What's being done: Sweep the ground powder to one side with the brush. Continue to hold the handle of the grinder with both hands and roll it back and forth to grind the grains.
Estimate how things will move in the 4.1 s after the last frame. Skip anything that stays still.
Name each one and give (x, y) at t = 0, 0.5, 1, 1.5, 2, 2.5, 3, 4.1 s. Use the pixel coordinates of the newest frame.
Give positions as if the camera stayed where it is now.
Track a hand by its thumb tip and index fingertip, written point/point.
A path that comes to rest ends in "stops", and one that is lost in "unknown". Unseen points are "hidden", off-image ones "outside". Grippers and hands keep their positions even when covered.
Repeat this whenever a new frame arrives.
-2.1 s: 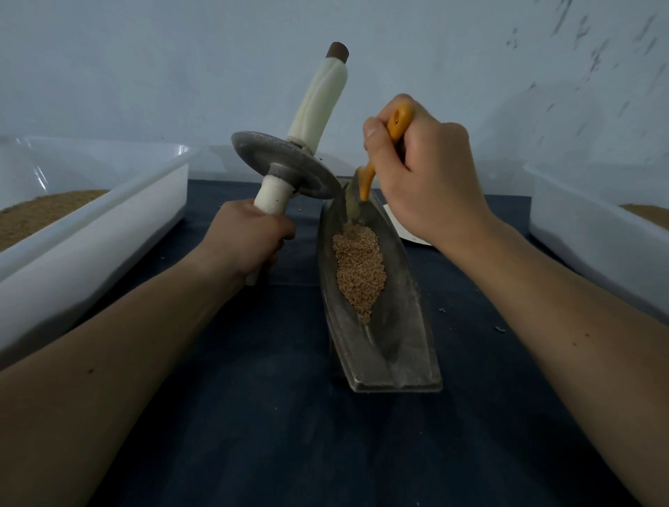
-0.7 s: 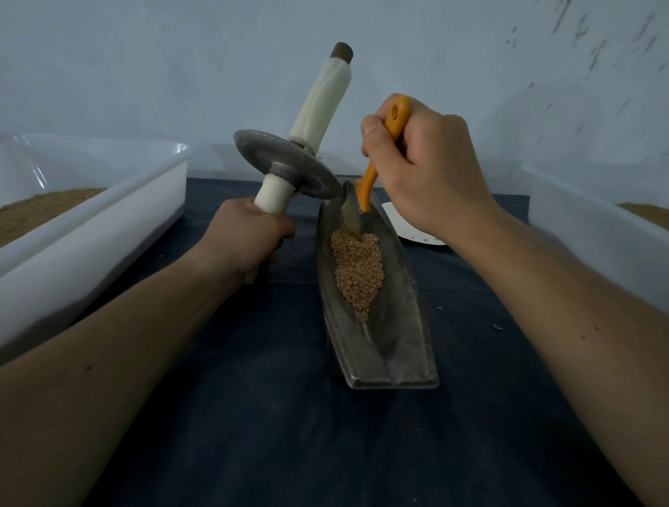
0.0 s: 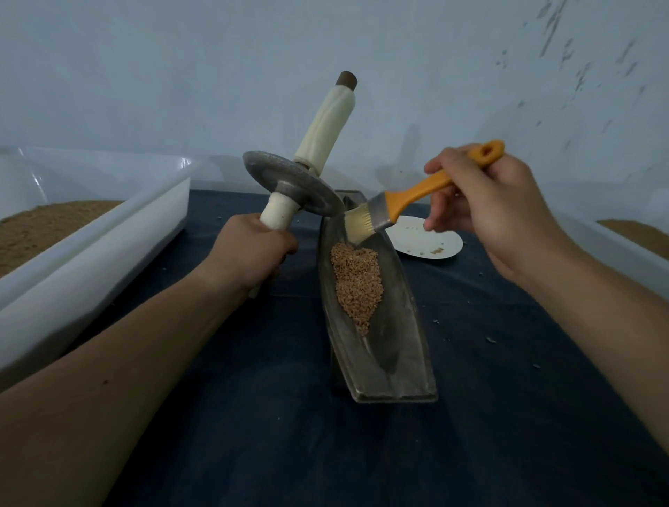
metal grinding wheel with white-wrapped handles: (294, 183) (295, 183) (352, 232) (363, 239) (365, 247) (366, 243) (362, 231) (364, 257)
orange-handled brush: (416, 192) (466, 218) (455, 287) stops
left hand: (292, 245)/(286, 240) (290, 243)/(282, 244) (306, 243)/(291, 246) (300, 237)/(302, 237) (290, 251)/(291, 243) (296, 232)/(299, 226) (304, 227)/(301, 223) (288, 270)/(292, 253)
right hand: (446, 154)/(428, 173) (466, 234)/(451, 214) (503, 244)/(519, 178) (403, 252)/(406, 245) (413, 264)/(423, 252) (402, 253)/(411, 245) (392, 246)/(401, 239) (420, 272)/(424, 253)

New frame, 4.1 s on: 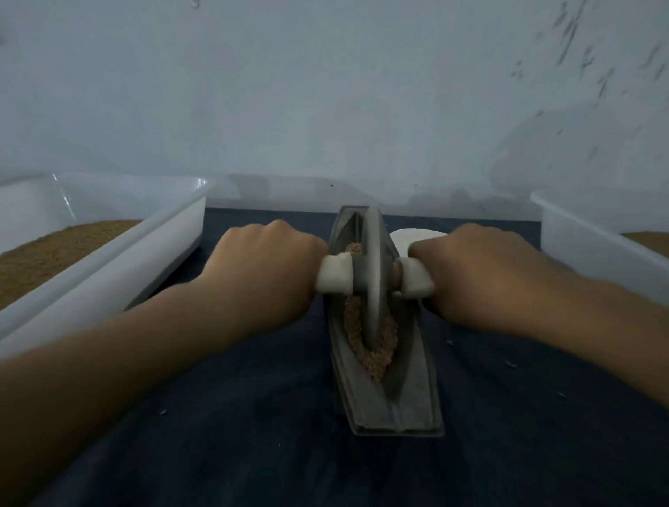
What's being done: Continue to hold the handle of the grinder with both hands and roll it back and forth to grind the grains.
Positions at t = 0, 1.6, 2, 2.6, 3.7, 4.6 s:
metal grinding wheel with white-wrapped handles: (373, 275) (375, 272) (374, 272) (374, 256) (371, 249) (361, 250)
right hand: (432, 290)/(435, 271) (453, 281)/(463, 280) (439, 281)/(445, 268) (434, 277)/(439, 268) (417, 271)/(415, 263) (413, 256)/(413, 247)

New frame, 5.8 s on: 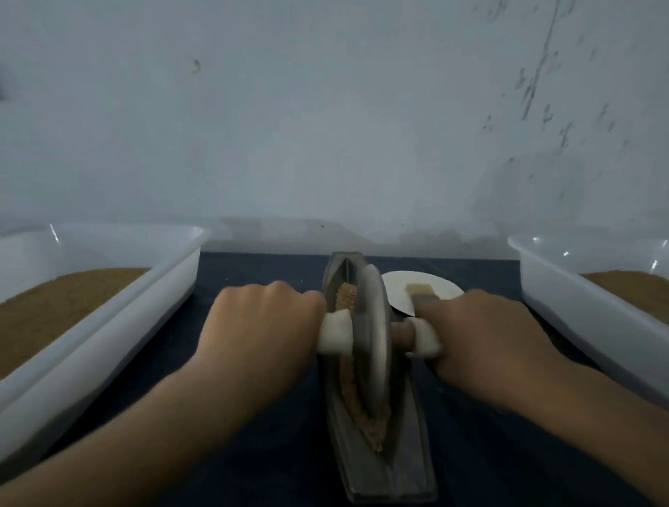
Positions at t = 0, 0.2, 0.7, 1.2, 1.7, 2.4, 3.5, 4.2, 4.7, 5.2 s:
metal grinding wheel with white-wrapped handles: (372, 335) (359, 286) (358, 288) (360, 283) (361, 294) (366, 325) (360, 287) (364, 318) stops
left hand: (294, 342)/(293, 316) (310, 282)/(311, 276) (307, 286)/(305, 281) (300, 284)/(300, 278) (301, 290)/(300, 286) (286, 330)/(287, 315) (309, 281)/(309, 277) (295, 345)/(303, 316) (300, 334)/(298, 319) (301, 328)/(294, 315)
right hand: (425, 333)/(426, 324) (403, 308)/(407, 303) (400, 296)/(401, 288) (402, 299)/(409, 295) (408, 305)/(410, 297) (421, 326)/(423, 312) (401, 295)/(403, 288) (425, 348)/(414, 310) (422, 345)/(409, 327) (415, 341)/(417, 327)

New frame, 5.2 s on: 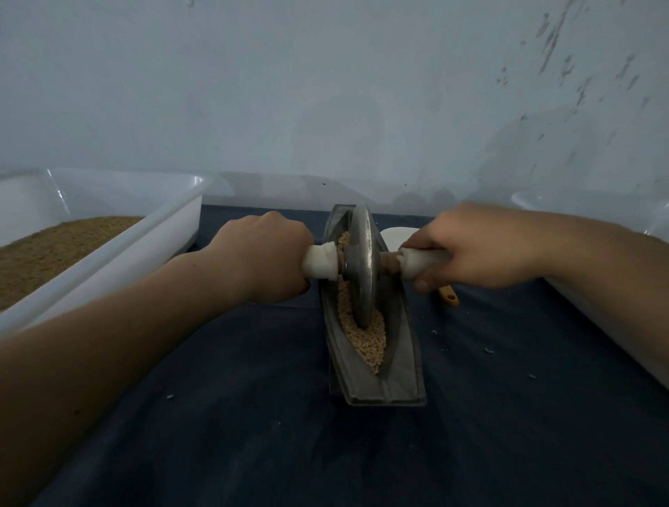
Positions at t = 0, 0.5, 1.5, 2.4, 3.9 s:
left hand: (304, 275)/(297, 262) (306, 276)/(297, 257) (297, 282)/(286, 272) (304, 269)/(298, 259) (293, 280)/(293, 265)
right hand: (414, 287)/(417, 275) (421, 288)/(417, 266) (426, 286)/(432, 272) (415, 272)/(416, 257) (424, 279)/(427, 268)

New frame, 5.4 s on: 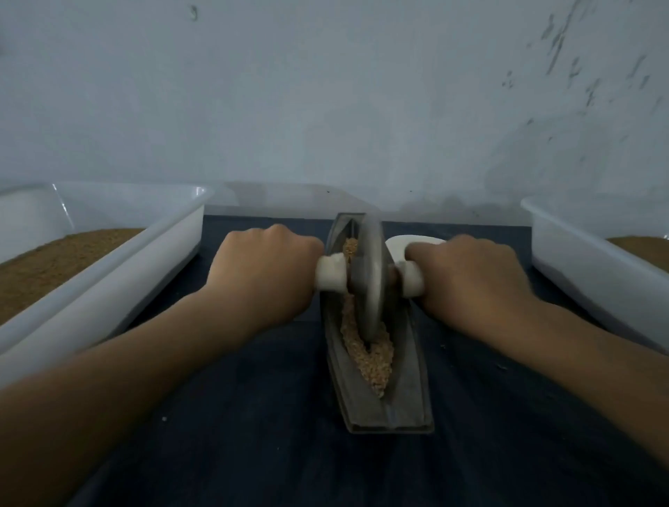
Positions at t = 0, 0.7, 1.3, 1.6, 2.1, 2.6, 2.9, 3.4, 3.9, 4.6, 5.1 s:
metal grinding wheel with white-wrapped handles: (369, 275) (366, 248) (367, 288) (368, 242) (366, 249) (366, 255) (366, 244) (359, 258) (366, 263) (358, 242) (370, 245)
left hand: (301, 270)/(302, 261) (314, 247)/(317, 240) (299, 296)/(294, 282) (317, 243)/(318, 236) (314, 249)/(312, 240) (306, 262)/(307, 256) (312, 242)/(312, 234) (302, 270)/(303, 263) (306, 265)/(306, 259) (306, 246)/(306, 242) (310, 237)/(310, 230)
right hand: (415, 279)/(418, 265) (403, 265)/(402, 258) (424, 299)/(431, 281) (400, 258)/(399, 249) (402, 261)/(405, 253) (415, 276)/(413, 262) (401, 258)/(401, 248) (422, 267)/(429, 261) (429, 273)/(431, 269) (429, 253)/(422, 250) (421, 266)/(417, 263)

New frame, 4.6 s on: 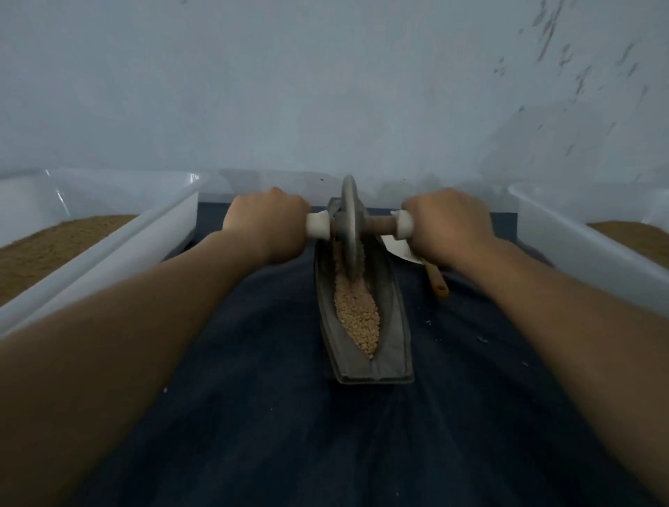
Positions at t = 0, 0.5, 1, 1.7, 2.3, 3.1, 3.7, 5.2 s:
metal grinding wheel with white-wrapped handles: (350, 226) (361, 229) (355, 251) (360, 232) (356, 234) (361, 253) (352, 228) (340, 217)
left hand: (299, 230)/(299, 226) (303, 221)/(303, 214) (289, 253)/(283, 248) (297, 225)/(298, 220) (297, 228)/(300, 223) (284, 251)/(279, 245) (291, 228)/(293, 226) (297, 230)/(298, 230)
right hand: (418, 236)/(411, 233) (411, 249)/(406, 246) (428, 263)/(429, 257) (403, 254)/(405, 249) (407, 245)/(409, 240) (422, 262)/(424, 257) (405, 235)/(402, 231) (397, 223)/(389, 219)

